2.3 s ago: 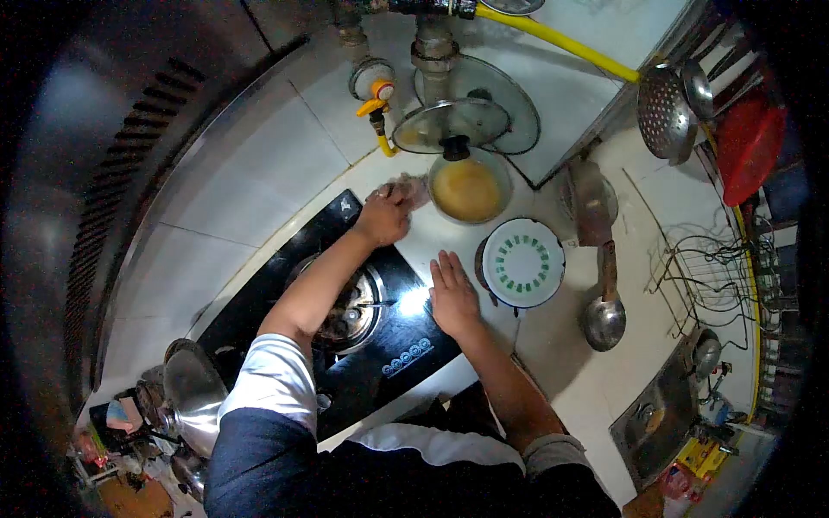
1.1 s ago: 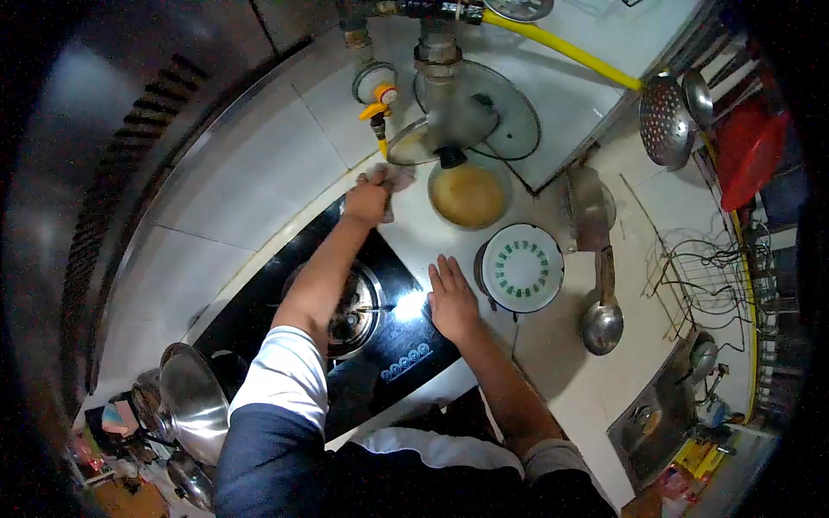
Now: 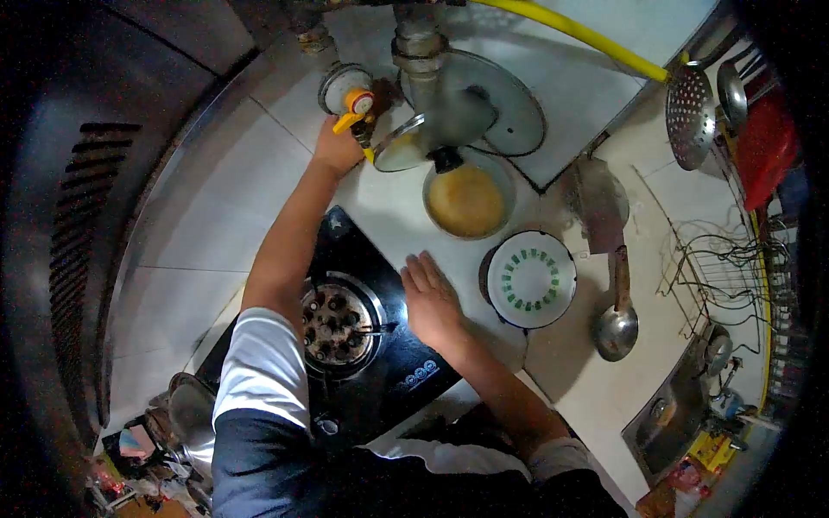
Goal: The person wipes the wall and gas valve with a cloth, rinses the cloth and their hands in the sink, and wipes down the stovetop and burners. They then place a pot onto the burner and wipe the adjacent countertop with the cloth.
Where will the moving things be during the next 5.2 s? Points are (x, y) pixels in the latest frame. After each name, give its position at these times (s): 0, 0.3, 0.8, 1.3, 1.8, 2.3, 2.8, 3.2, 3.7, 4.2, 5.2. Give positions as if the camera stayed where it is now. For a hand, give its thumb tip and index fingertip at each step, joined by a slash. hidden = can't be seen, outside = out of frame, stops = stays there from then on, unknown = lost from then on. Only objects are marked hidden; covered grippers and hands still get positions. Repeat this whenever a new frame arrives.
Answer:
gray-pink cleaning cloth: hidden hidden (277, 76) (346, 217) (414, 268) (372, 116) (332, 62) (117, 79) (242, 89) hidden hidden
left hand: (348, 147)/(349, 140) (360, 176)/(368, 164) (303, 109)/(309, 82) (336, 213)/(342, 181) (391, 387)/(355, 345) (413, 467)/(414, 453) (414, 463)/(417, 449) (446, 464)/(464, 448) (392, 475)/(397, 458) (408, 471)/(423, 450) (425, 474)/(430, 454)
right hand: (415, 295)/(410, 271) (418, 292)/(410, 269) (416, 290)/(408, 265) (392, 272)/(393, 242) (402, 260)/(402, 205) (348, 96)/(400, 50) (332, 70)/(347, 40) (134, 79)/outside (239, 71)/(265, 38) unknown

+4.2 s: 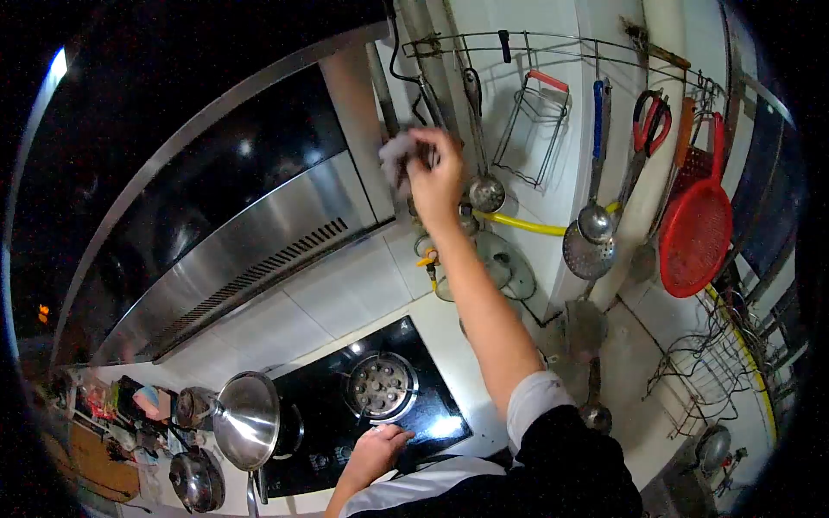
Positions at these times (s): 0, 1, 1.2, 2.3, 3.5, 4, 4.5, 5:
gray-pink cleaning cloth: (399, 154) (393, 138) (401, 130) (375, 158) (382, 222) (331, 277) (422, 431) outside
left hand: (398, 448)/(412, 434) (407, 452)/(416, 440) (404, 458)/(415, 446) (410, 449)/(421, 438) (391, 467)/(402, 455) (375, 467)/(384, 455) (403, 455)/(413, 452) (480, 510)/(493, 510)
right hand: (414, 154)/(416, 135) (387, 129)/(385, 124) (415, 128)/(406, 114) (390, 145)/(388, 123) (390, 217)/(400, 199) (337, 273)/(335, 258) (425, 431)/(422, 413) outside/(566, 517)

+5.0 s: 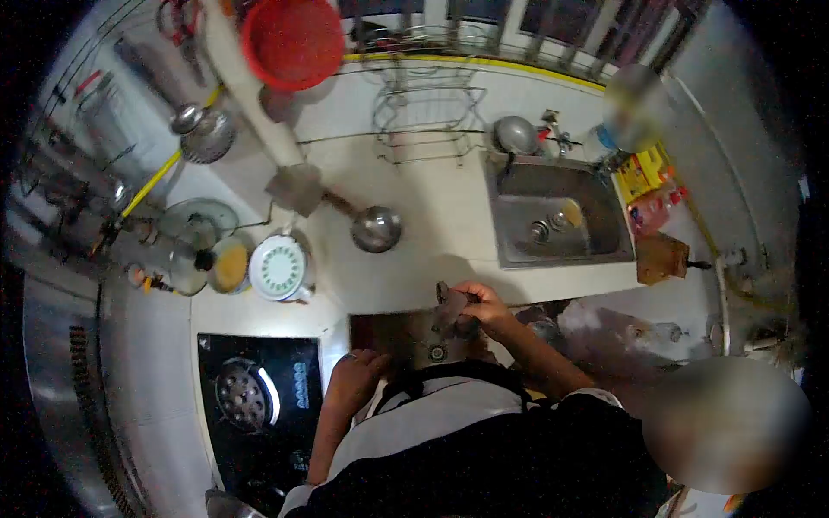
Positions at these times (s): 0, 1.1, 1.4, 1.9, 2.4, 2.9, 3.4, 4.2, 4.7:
gray-pink cleaning cloth: (452, 312) (555, 194) (546, 194) (534, 195) (544, 193) (532, 210) (517, 212) (524, 215) (532, 200)
left hand: (378, 371)/(387, 358) (567, 146)/(574, 141) (568, 148)/(568, 144) (540, 192)/(536, 188) (546, 186)/(543, 188) (526, 203)/(516, 199) (522, 197)/(514, 197) (520, 202)/(513, 199) (507, 192)/(507, 192)
right hand: (457, 313)/(447, 294) (559, 189)/(557, 185) (538, 189)/(539, 190) (536, 190)/(537, 189) (546, 183)/(536, 187) (528, 195)/(525, 194) (523, 205)/(524, 201) (536, 205)/(539, 202) (553, 203)/(555, 193)

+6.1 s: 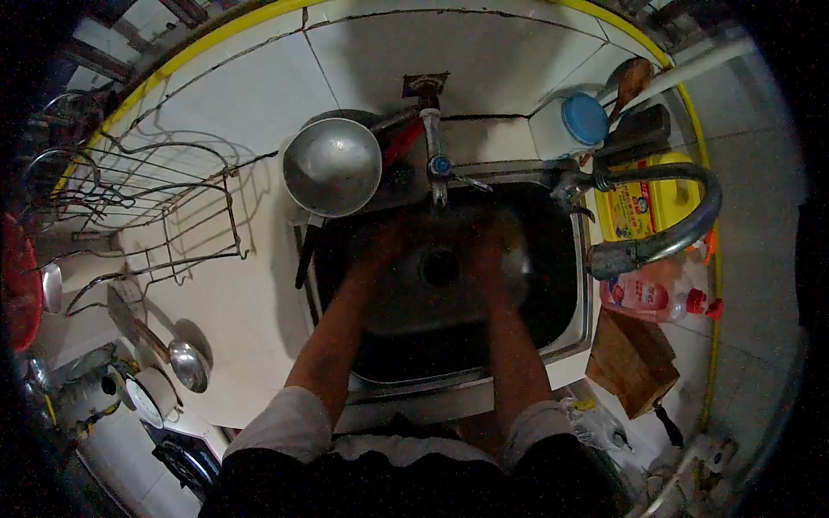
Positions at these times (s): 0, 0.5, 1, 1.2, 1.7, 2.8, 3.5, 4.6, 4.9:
gray-pink cleaning cloth: (438, 231) (437, 232) (439, 246) (422, 242) (443, 241) (422, 239) (420, 229) (440, 308) (465, 292)
metal tap lever: (469, 181) (469, 181) (469, 181) (469, 181) (469, 181) (469, 181) (471, 174) (494, 126) (494, 126)
left hand: (405, 227)/(406, 220) (419, 231)/(414, 218) (441, 250)/(433, 241) (427, 227)/(420, 221) (455, 263)/(451, 259) (426, 221)/(419, 212) (432, 223)/(419, 212) (444, 336)/(442, 302) (436, 341)/(444, 320)
right hand: (454, 245)/(466, 232) (476, 223)/(464, 219) (434, 231)/(430, 228) (431, 227)/(430, 223) (435, 225)/(425, 226) (421, 224)/(427, 215) (472, 208)/(492, 168) (434, 335)/(428, 317) (449, 309)/(438, 286)

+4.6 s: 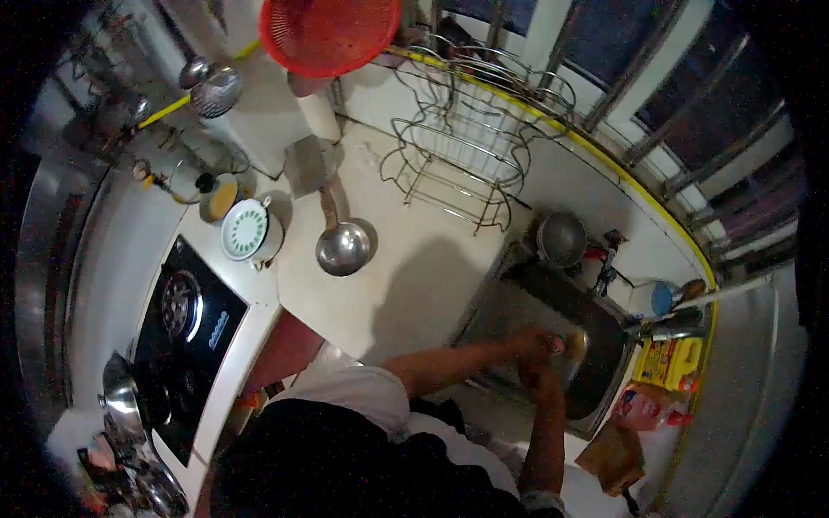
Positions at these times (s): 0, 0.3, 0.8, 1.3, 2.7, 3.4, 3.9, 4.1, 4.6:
gray-pink cleaning cloth: (551, 347) (561, 350) hidden hidden (188, 392) (172, 402) (198, 372) (184, 357) (219, 367)
left hand: (548, 361)/(560, 341) (534, 365)/(549, 355) (539, 354)/(539, 353) (545, 357)/(544, 350) (179, 404)/(178, 404) (150, 398)/(159, 382) (181, 372)/(186, 366) (177, 365)/(171, 357) (225, 392)/(221, 387)
right hand: (531, 363)/(528, 354) (533, 361)/(535, 344) (539, 358)/(539, 344) (547, 355)/(556, 351) (183, 365)/(212, 371) (175, 359)/(189, 347) (197, 354)/(188, 337) (189, 342)/(182, 336) (236, 363)/(228, 361)

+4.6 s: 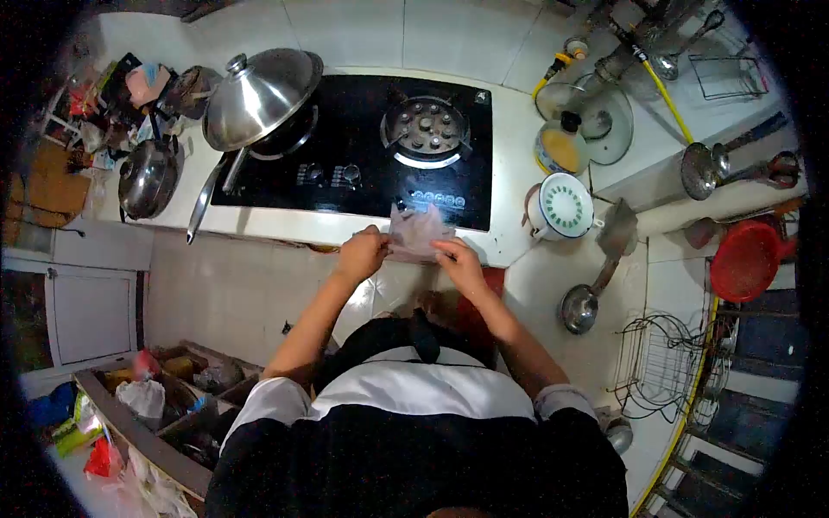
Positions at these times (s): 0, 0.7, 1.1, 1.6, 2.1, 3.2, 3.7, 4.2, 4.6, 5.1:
gray-pink cleaning cloth: (417, 233) (425, 222) (505, 141) (479, 133) (484, 170) (499, 217) (515, 236) (487, 248) (480, 212) (487, 193)
left hand: (389, 251)/(388, 242) (406, 224)/(408, 207) (439, 252)/(448, 227) (391, 282)/(397, 272) (398, 295)/(406, 289) (435, 304)/(442, 298) (450, 271)/(455, 274) (451, 261)/(466, 265) (440, 261)/(454, 264) (416, 271)/(425, 271)
right hand: (437, 256)/(433, 243) (434, 238)/(441, 220) (501, 145)/(512, 135) (482, 150)/(473, 136) (486, 186)/(478, 169) (501, 235)/(495, 216) (513, 252)/(513, 230) (482, 266)/(487, 241) (484, 229)/(486, 207) (489, 210)/(485, 190)

